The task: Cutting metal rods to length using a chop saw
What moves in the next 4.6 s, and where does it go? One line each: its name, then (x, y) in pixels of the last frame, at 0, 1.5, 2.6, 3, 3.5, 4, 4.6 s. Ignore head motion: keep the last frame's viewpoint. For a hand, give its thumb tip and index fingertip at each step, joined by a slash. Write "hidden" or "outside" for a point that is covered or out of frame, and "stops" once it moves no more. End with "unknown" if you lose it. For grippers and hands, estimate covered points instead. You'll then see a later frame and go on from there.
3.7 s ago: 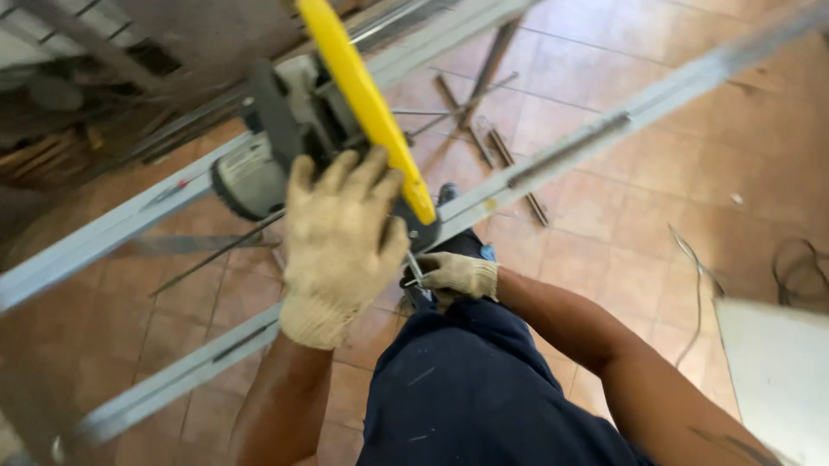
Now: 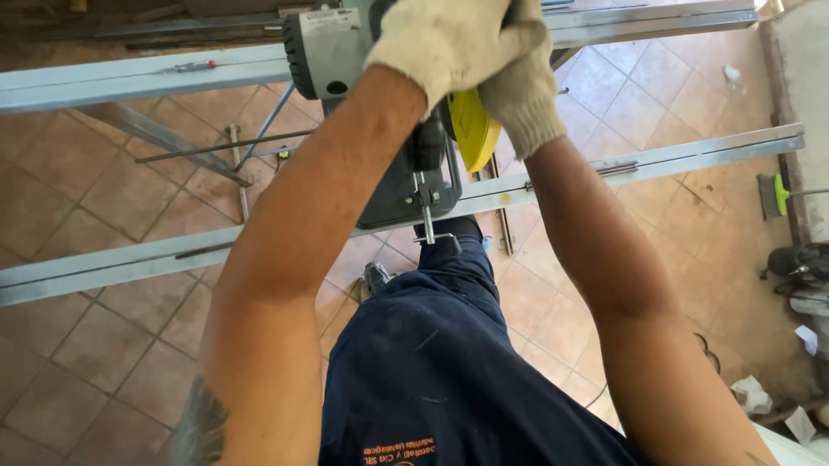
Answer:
yellow and black chop saw: (408, 110) (518, 59) (500, 62) stops
long thin metal rod: (285, 136) (460, 109) stops
left hand: (548, 32)/(513, 15) (516, 91)/(520, 11) (508, 95)/(522, 19) stops
right hand: (484, 34)/(506, 17) (476, 107)/(482, 99) (486, 112)/(479, 95) stops

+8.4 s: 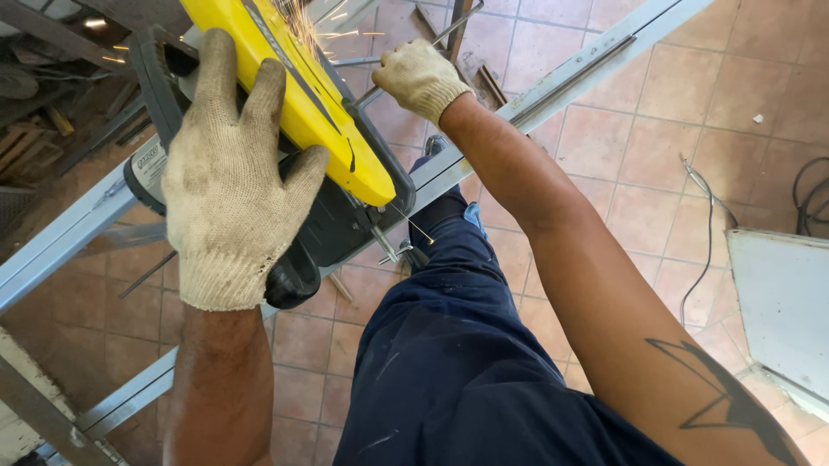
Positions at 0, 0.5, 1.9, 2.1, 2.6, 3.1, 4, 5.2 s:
right hand: (384, 87)/(383, 70) (379, 81)/(384, 72) (386, 88)/(384, 70) (395, 91)/(382, 69) (399, 90)/(382, 68) (406, 91)/(385, 70) (376, 76)/(392, 75) (410, 93)/(387, 72)

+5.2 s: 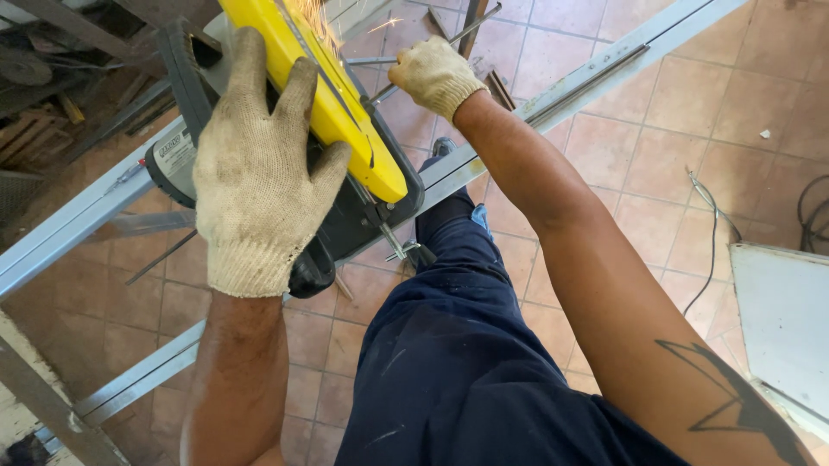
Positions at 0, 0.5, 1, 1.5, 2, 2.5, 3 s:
right hand: (425, 93)/(402, 71) (401, 85)/(400, 70) (391, 70)/(410, 77) (418, 92)/(400, 71) (431, 91)/(405, 72) stops

